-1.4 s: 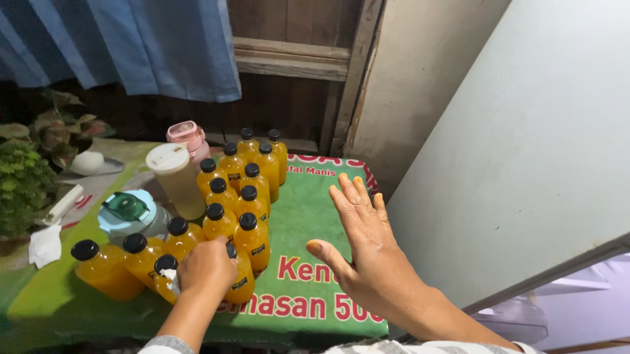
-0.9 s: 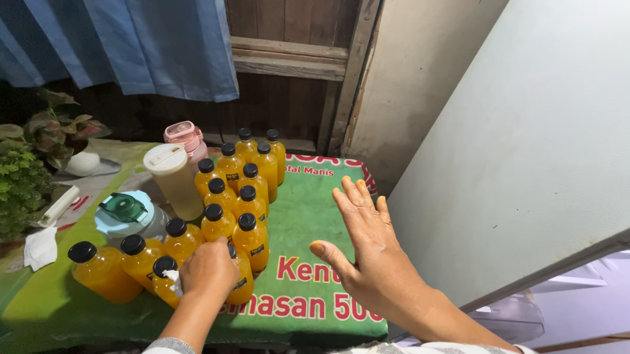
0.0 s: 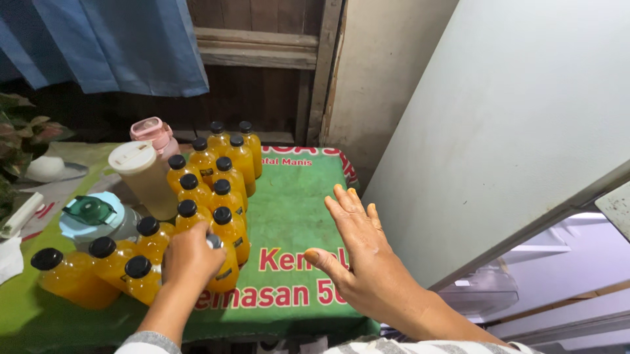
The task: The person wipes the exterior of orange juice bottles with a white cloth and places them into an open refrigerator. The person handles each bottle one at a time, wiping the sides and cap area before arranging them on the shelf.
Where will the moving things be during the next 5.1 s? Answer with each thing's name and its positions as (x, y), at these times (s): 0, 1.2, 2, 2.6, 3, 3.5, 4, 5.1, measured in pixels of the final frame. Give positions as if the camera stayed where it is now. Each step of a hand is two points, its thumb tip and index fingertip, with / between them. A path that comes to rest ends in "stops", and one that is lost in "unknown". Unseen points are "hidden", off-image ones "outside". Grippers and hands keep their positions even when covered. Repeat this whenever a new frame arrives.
orange juice bottle with black cap: (222, 267) (514, 303) (493, 285) (501, 289) (488, 302) (449, 307) (446, 317) (453, 341)
white wiping cloth: hidden hidden (424, 285) (445, 285) (474, 286) (431, 309) (430, 321) hidden
left hand: (221, 248)/(211, 233) (504, 285)/(487, 265) (484, 284)/(474, 267) (499, 283)/(490, 265) (511, 321)/(481, 270) (453, 327)/(443, 292) (452, 341)/(442, 305) outside/(451, 323)
right hand: (310, 256)/(331, 200) (532, 329)/(490, 256) (479, 310)/(469, 267) (493, 309)/(473, 266) (489, 313)/(476, 265) (448, 318)/(445, 287) (447, 324)/(448, 298) (445, 340)/(454, 326)

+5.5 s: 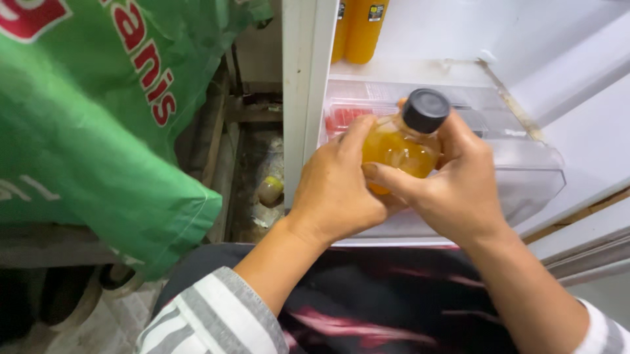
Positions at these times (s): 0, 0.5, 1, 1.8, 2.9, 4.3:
orange juice bottle with black cap: (399, 152) (381, 155) (296, 164) (378, 183) (447, 235) hidden
white wiping cloth: hidden hidden (248, 183) (320, 257) (403, 173) (433, 162)
left hand: (413, 192)/(388, 126) (403, 185)/(366, 114) (329, 193)/(277, 109) (431, 230)/(378, 136) (456, 175)/(420, 143) (427, 155)/(422, 146)
right hand: (373, 168)/(400, 112) (357, 161)/(377, 107) (272, 181)/(301, 42) (356, 269)/(376, 155) (439, 231)/(451, 219) (445, 165)/(435, 152)

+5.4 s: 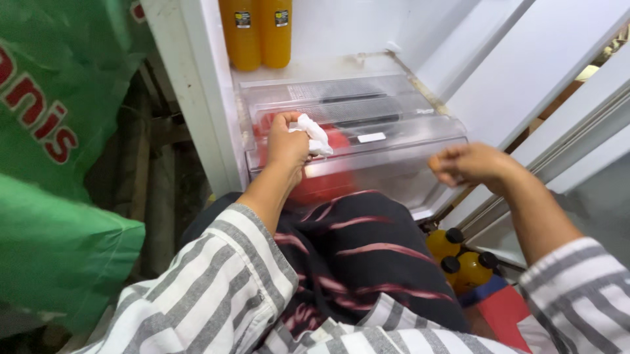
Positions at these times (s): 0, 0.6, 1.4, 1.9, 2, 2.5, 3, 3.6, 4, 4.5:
orange juice bottle with black cap: (445, 276) (397, 210) (331, 120) (325, 121) (327, 120) (319, 116) (334, 132) (342, 111) (330, 114) (328, 87)
white wiping cloth: (312, 136) (330, 120) (356, 105) (377, 94) (363, 55) (342, 141) (350, 60) (345, 114) (342, 142) (339, 171)
left hand: (307, 131)/(303, 115) (345, 122)/(344, 126) (332, 119)/(341, 105) (323, 115)/(340, 110) (320, 107)/(336, 106) (314, 102)/(326, 96) (330, 120)/(346, 114) (372, 161)/(321, 98) (348, 120)/(315, 96) (353, 92)/(319, 73)
right hand: (434, 165)/(430, 169) (409, 247)/(409, 235) (347, 34)/(332, 42) (393, 77)/(380, 74) (385, 53)/(371, 36) (339, 171)/(337, 133) (338, 52)/(321, 57) (313, 57)/(327, 65) (358, 45)/(332, 56) (349, 135)/(327, 135)

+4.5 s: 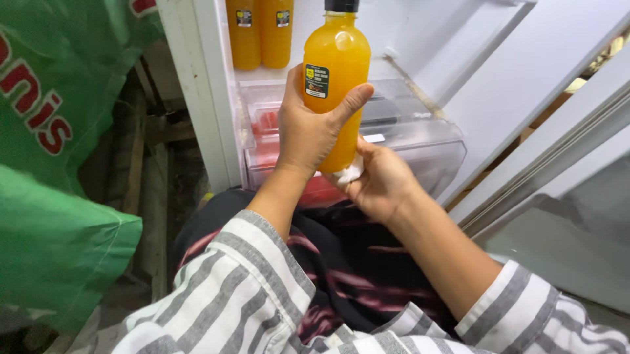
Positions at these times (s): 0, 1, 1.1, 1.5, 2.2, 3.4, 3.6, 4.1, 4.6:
orange juice bottle with black cap: (335, 88) (334, 97) (324, 92) (319, 91) (328, 101) (331, 111) (323, 105) (312, 97) (301, 98)
white wiping cloth: (346, 174) (359, 78) (359, 83) (358, 100) (357, 124) (363, 72) (354, 105) (336, 170) (330, 127)
left hand: (366, 92)/(330, 72) (351, 85)/(328, 78) (336, 78)/(318, 72) (329, 81)/(311, 66) (338, 90)/(322, 76) (359, 107)/(327, 80) (349, 101)/(317, 76) (344, 93)/(303, 65) (331, 83)/(288, 63)
right hand: (357, 137)/(334, 137) (379, 68)/(368, 53) (357, 69)/(359, 42) (352, 110)/(334, 113) (359, 85)/(335, 86) (380, 64)/(355, 62) (359, 83)/(335, 83) (323, 124)/(305, 137) (342, 100)/(320, 91)

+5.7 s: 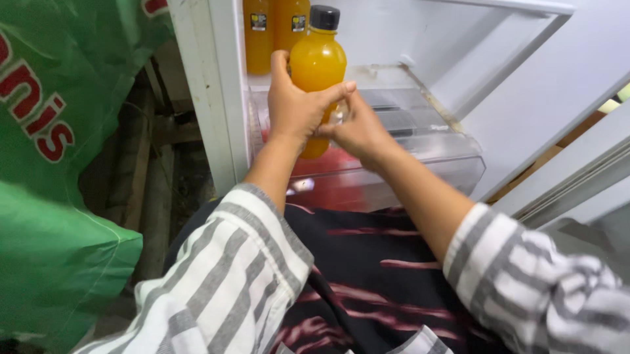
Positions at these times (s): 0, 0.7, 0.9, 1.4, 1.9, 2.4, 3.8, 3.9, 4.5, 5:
orange juice bottle with black cap: (317, 87) (286, 73) (281, 67) (288, 57) (288, 51) (311, 58) (319, 52) stops
white wiping cloth: (339, 114) (326, 100) (319, 90) (306, 71) hidden hidden hidden hidden hidden hidden
left hand: (351, 83)/(300, 55) (309, 87)/(269, 63) (315, 84)/(268, 64) (311, 85)/(289, 87) (310, 82)/(289, 84) (308, 86)/(284, 85) (321, 90)/(305, 90) (325, 92)/(316, 92) (326, 92)/(323, 92) (308, 86)/(303, 90)
right hand: (315, 130)/(323, 89) (307, 113)/(314, 86) (311, 84)/(304, 78) (284, 77)/(301, 57) (269, 62)/(289, 44) (314, 75)/(339, 51) unknown

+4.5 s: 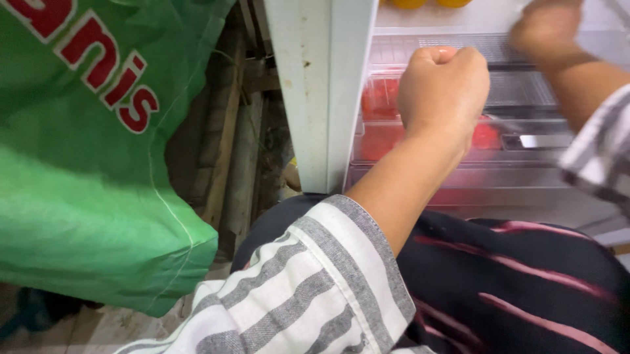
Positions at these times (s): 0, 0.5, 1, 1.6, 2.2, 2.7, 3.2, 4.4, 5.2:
white wiping cloth: hidden hidden hidden (415, 37) (513, 21) (595, 9) outside hidden hidden
left hand: (469, 64)/(459, 61) (441, 51)/(426, 55) (440, 47)/(420, 39) (447, 63)/(426, 53) (449, 68)/(427, 57) (450, 69)/(432, 59) (452, 68)/(440, 61) (448, 69)/(436, 63) (450, 58)/(439, 54)
right hand: (519, 22)/(524, 19) (433, 32)/(435, 32) (364, 42)/(364, 40) (422, 31)/(420, 24) (570, 32)/(564, 23) (595, 28)/(585, 25) outside (613, 53)/(614, 46) (588, 84)/(595, 79)

